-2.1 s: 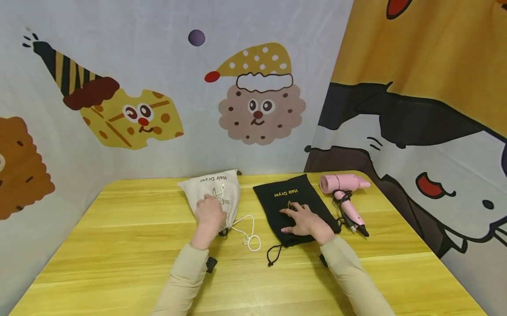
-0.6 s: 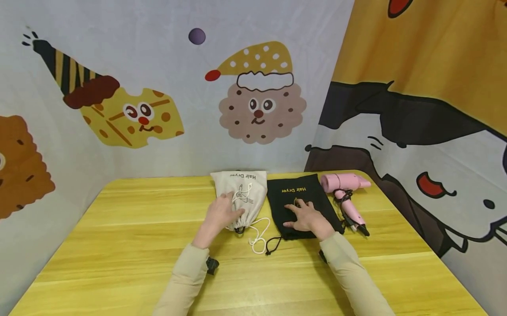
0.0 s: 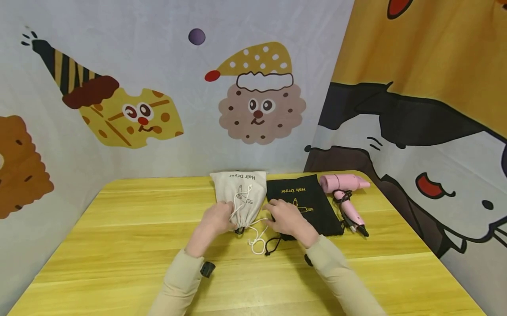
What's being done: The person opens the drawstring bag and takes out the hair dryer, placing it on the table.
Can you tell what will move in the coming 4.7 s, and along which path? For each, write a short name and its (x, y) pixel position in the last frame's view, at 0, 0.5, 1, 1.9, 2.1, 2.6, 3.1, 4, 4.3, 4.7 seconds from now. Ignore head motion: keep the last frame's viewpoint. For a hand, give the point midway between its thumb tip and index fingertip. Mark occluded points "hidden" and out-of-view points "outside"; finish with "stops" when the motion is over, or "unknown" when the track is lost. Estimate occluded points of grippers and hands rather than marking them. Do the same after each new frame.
right hand: (264, 217) (248, 224) (248, 225) (248, 226) (248, 226) (250, 226) stops

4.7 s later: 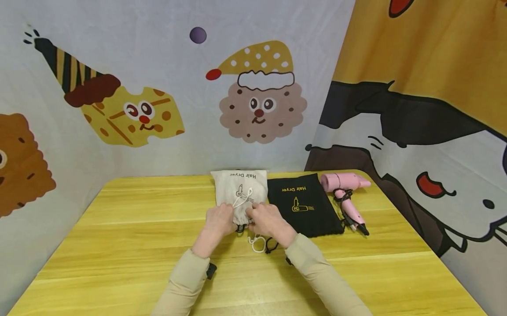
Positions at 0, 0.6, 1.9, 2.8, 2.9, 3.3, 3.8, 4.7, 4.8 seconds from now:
right hand: (253, 223) (255, 224) (254, 222) (258, 223) (259, 223) (263, 222) (262, 221) (266, 221) (266, 220)

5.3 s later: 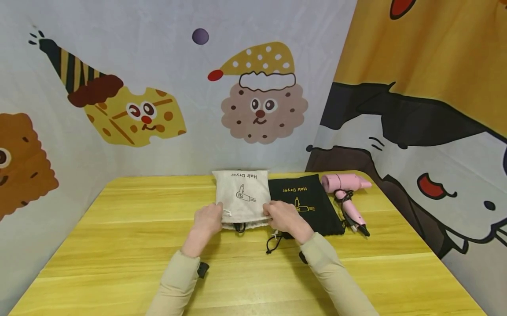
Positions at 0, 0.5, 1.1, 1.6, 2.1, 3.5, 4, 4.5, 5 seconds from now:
left hand: (219, 220) (217, 221) (217, 224) (222, 224) (230, 217) (231, 218) (232, 218) (225, 219) (220, 219)
right hand: (270, 219) (274, 220) (272, 223) (249, 226) (251, 210) (245, 213) (264, 203) (272, 193) (278, 196)

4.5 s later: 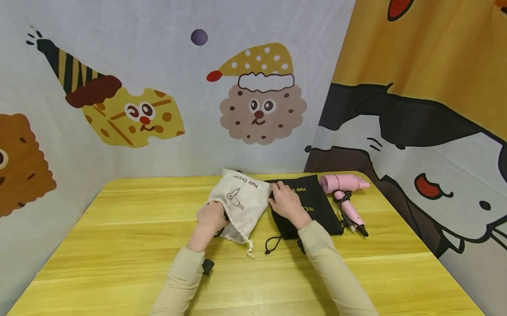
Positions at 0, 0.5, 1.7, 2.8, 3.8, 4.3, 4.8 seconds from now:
white hair dryer with black cord: hidden hidden (211, 218) (213, 218) (203, 218) stops
left hand: (224, 220) (219, 219) (213, 221) (214, 220) (206, 223) stops
right hand: (271, 194) (277, 196) (287, 199) (271, 209) stops

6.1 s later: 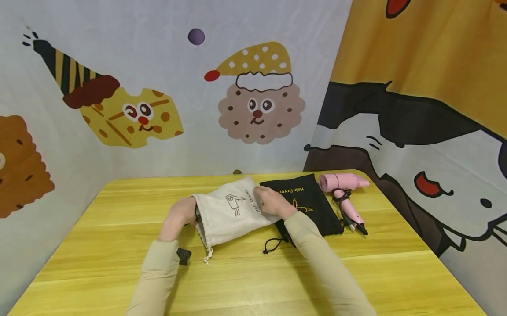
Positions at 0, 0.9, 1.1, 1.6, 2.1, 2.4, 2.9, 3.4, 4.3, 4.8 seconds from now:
right hand: (257, 197) (253, 204) (253, 204) (253, 204) (253, 204) (253, 204) (254, 206) (257, 214) (258, 222) (257, 222)

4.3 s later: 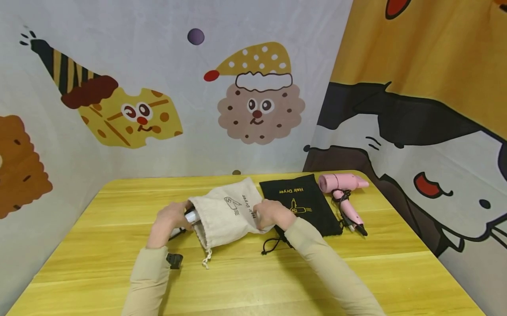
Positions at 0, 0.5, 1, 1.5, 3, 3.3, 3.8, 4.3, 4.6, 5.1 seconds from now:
white hair dryer with black cord: (190, 217) (190, 216) (189, 217) (186, 217) (181, 218) (180, 219) (179, 220) (180, 217) stops
left hand: (192, 218) (192, 219) (190, 218) (184, 219) (177, 222) (175, 224) (174, 225) (175, 221) stops
right hand: (257, 223) (257, 223) (257, 223) (257, 223) (257, 223) (257, 223) (256, 223) (244, 197) (243, 204) (242, 209)

